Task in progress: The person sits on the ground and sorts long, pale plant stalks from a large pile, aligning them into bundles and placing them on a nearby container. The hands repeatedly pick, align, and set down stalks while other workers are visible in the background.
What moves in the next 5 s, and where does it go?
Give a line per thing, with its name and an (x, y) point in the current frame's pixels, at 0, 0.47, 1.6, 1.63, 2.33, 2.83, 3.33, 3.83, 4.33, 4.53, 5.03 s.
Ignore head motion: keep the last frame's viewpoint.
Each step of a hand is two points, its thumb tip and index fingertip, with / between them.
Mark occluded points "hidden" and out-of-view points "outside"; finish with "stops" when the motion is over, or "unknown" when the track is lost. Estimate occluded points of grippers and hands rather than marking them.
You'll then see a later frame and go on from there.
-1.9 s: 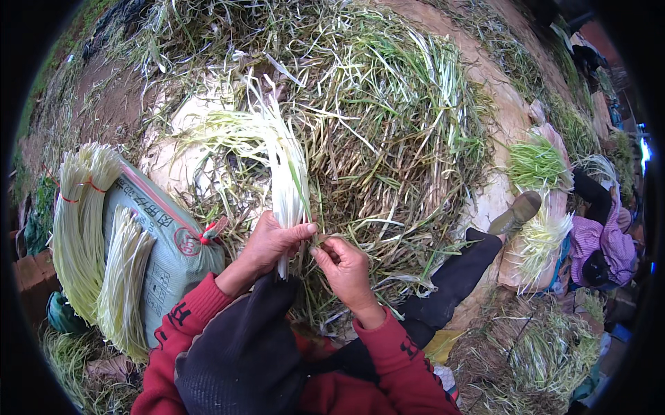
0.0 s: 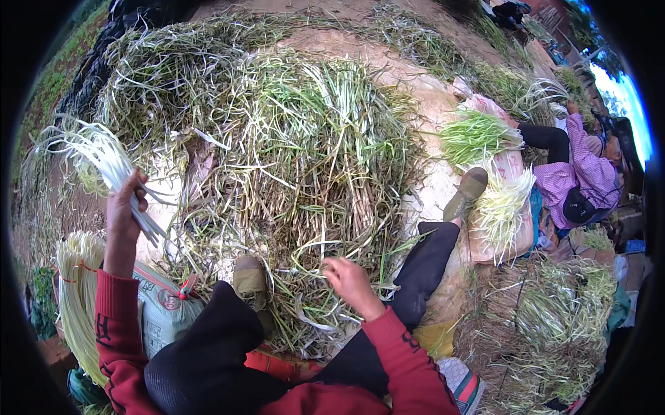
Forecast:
bundle of pale peeled stalks: (114, 168) (207, 196) (254, 225) (256, 225) (202, 215) (201, 205) (188, 196) (171, 185) (192, 191) (126, 183) (101, 205)
long pale green stalk: hidden (342, 148) (288, 229) (288, 230) (241, 262) (232, 242) (224, 250) (213, 222) (226, 224) (185, 210) (160, 209)
long pale green stalk: hidden hidden hidden hidden hidden hidden hidden hidden hidden (356, 154) (369, 142)
left hand: (128, 167)/(134, 166) (227, 228)/(228, 227) (277, 263)/(275, 263) (278, 264)/(276, 265) (219, 227)/(221, 229) (215, 222)/(220, 218) (200, 212)/(202, 210) (186, 196)/(193, 194) (199, 205)/(205, 201) (133, 183)/(137, 173) (98, 195)/(101, 186)
right hand: (323, 275)/(325, 263) (337, 156)/(343, 160) (289, 279)/(289, 273) (288, 273)/(287, 268) (314, 355)/(315, 354) (274, 260)/(269, 241) (291, 344)/(282, 333) (311, 267)/(316, 267) (278, 205)/(282, 191) (351, 183)/(358, 177) (371, 182)/(376, 173)

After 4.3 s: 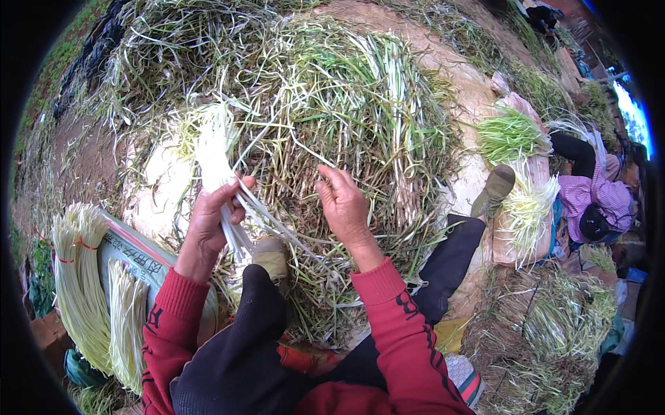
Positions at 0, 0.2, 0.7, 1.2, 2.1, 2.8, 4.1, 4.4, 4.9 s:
bundle of pale peeled stalks: (216, 161) (133, 149) (103, 176) (204, 165) (302, 188) (211, 169) (313, 167) (316, 176) (288, 172)
long pale green stalk: (255, 202) (205, 183) (172, 180) hidden hidden hidden hidden hidden hidden
long pale green stalk: hidden (403, 136) (428, 126) (374, 163) (332, 183) (277, 238) hidden hidden hidden
thick pale stalk: hidden hidden hidden hidden hidden hidden (362, 173) (346, 186) (317, 180)
left hand: (224, 178)/(230, 173) (142, 150)/(148, 138) (101, 164)/(104, 153) (224, 184)/(230, 178) (322, 236)/(321, 233) (224, 181)/(224, 180) (340, 210)/(331, 215) (334, 218)/(328, 222) (305, 214)/(298, 214)
right hand: (317, 184)/(322, 168) (394, 166)/(402, 161) (427, 171)/(431, 161) (364, 225)/(359, 210) (329, 223)/(319, 224) (391, 273)/(385, 290) (344, 224)/(351, 221) (327, 241)/(333, 240) (332, 330)/(336, 330)

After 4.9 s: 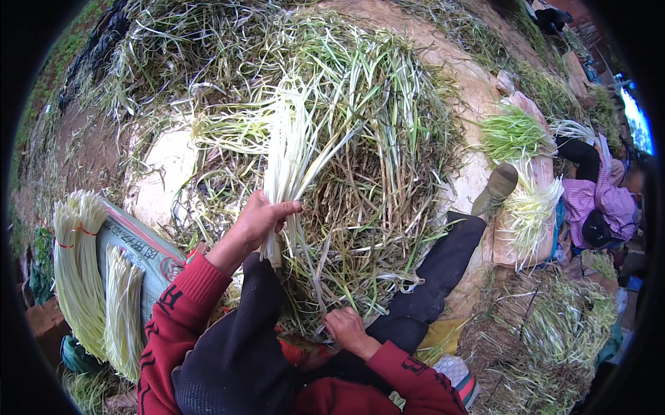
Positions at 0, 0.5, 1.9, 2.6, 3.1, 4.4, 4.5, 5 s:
bundle of pale peeled stalks: (285, 161) (247, 140) (299, 181) (243, 159) (169, 147) (191, 144) (197, 154) (226, 173)
thick pale stalk: (315, 171) (278, 159) (327, 199) (260, 198) (210, 179) hidden hidden hidden
small bunch of white stalks: hidden hidden hidden hidden hidden (279, 179) (251, 199) (287, 185)
left hand: (300, 203)/(294, 204) (262, 180)/(261, 181) (311, 226)/(316, 223) (256, 178)/(257, 173) (190, 151)/(193, 150) (199, 151)/(208, 153) (205, 169)/(214, 170) (242, 205)/(243, 207)
right hand: (325, 323)/(329, 324) (329, 284)/(332, 280) (323, 215)/(319, 219) (387, 266)/(380, 272) (316, 220)/(312, 218) (269, 209)/(251, 202) (243, 258)/(230, 252) (273, 232)/(261, 231)

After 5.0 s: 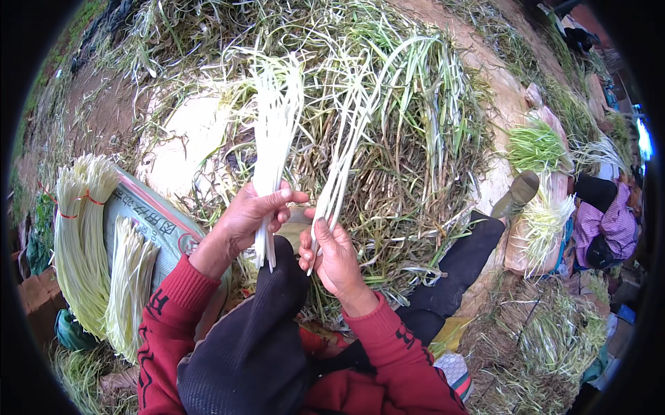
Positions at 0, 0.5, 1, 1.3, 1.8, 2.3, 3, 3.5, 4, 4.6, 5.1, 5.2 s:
bundle of pale peeled stalks: (273, 145) (291, 168) (170, 33) (125, 73) (259, 124) (320, 150) (324, 161) (315, 156) (288, 139) (174, 100) (313, 91) (327, 88)
small bunch of white stalks: (341, 166) (310, 183) hidden hidden hidden hidden hidden hidden hidden hidden hidden hidden
long stalk with green leaves: hidden hidden hidden (446, 87) (418, 136) (356, 153) (352, 167) (341, 162) (343, 212) hidden hidden hidden
long pale green stalk: hidden hidden hidden hidden hidden hidden hidden hidden hidden hidden (374, 100) (370, 116)
left hand: (290, 182)/(288, 184) (312, 203)/(311, 197) (170, 36)/(175, 39) (129, 54)/(129, 59) (289, 141)/(292, 141) (342, 203)/(334, 201) (341, 209)/(338, 207) (339, 197)/(336, 199) (315, 168)/(312, 171) (197, 98)/(200, 99) (342, 124)/(340, 122) (354, 126)/(348, 128)
right hand: (322, 215)/(304, 213) (314, 226)/(297, 241) (369, 181)/(363, 190) (430, 125)/(431, 118) (396, 168)/(391, 167) (325, 262)/(330, 255) (355, 194)/(340, 194) (361, 192)/(353, 192) (417, 236)/(402, 241) (461, 197)/(468, 188) (365, 118)/(368, 132) (359, 133)/(362, 147)

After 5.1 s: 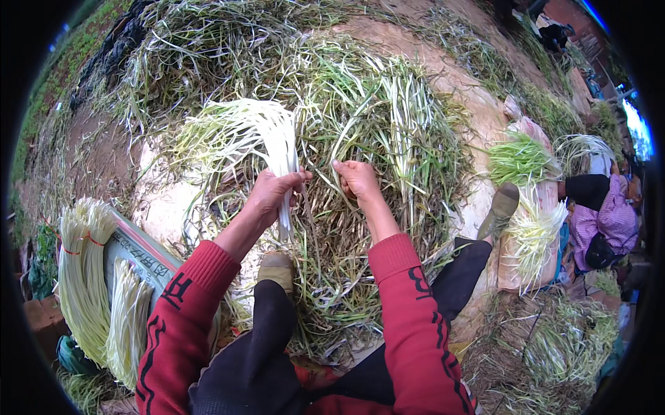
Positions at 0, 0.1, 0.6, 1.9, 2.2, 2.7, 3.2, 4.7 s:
bundle of pale peeled stalks: (279, 145) (292, 141) (303, 184) (230, 178) (241, 201) (274, 215) (315, 217) (288, 217)
long pale green stalk: (341, 145) (336, 162) (331, 189) hidden hidden hidden hidden hidden
thick yellow-green stalk: hidden hidden hidden (407, 163) (415, 178) (350, 211) (347, 227) (337, 230)
left hand: (307, 174)/(306, 172) (318, 175)/(314, 177) (319, 229)/(315, 221) (244, 185)/(246, 181) (262, 220)/(262, 215) (299, 252)/(300, 247) (329, 264)/(326, 259) (312, 263)/(308, 257)
right hand: (334, 164)/(338, 177) (327, 179)/(331, 193) (325, 240)/(317, 241) (403, 200)/(413, 201) (413, 221)/(413, 225) (316, 293)/(318, 280) (318, 299)/(325, 286) (335, 273)/(337, 274)

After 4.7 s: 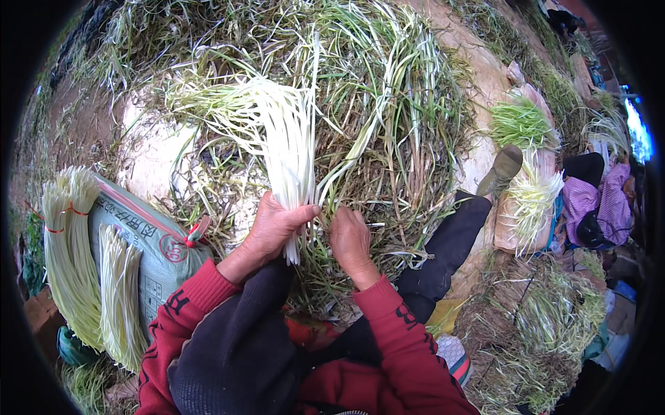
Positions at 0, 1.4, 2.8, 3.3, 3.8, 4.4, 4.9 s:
bundle of pale peeled stalks: (289, 156) (247, 157) (310, 152) (236, 143) (131, 118) (214, 36) (233, 92)
long stalk with green leaves: hidden (464, 165) (355, 172) (308, 224) hidden hidden hidden
small bunch of white stalks: hidden hidden hidden hidden hidden (253, 126) (326, 151)
left hand: (317, 206)/(312, 201) (270, 189)/(277, 176) (335, 199)/(335, 190) (267, 170)/(261, 162) (155, 116)/(159, 113) (247, 45)/(246, 42) (251, 124)/(250, 126)
right hand: (337, 219)/(339, 221) (442, 180)/(436, 164) (356, 192)/(345, 190) (390, 248)/(376, 262) (427, 263)/(442, 242) (284, 156)/(245, 150) (305, 208)/(290, 207)

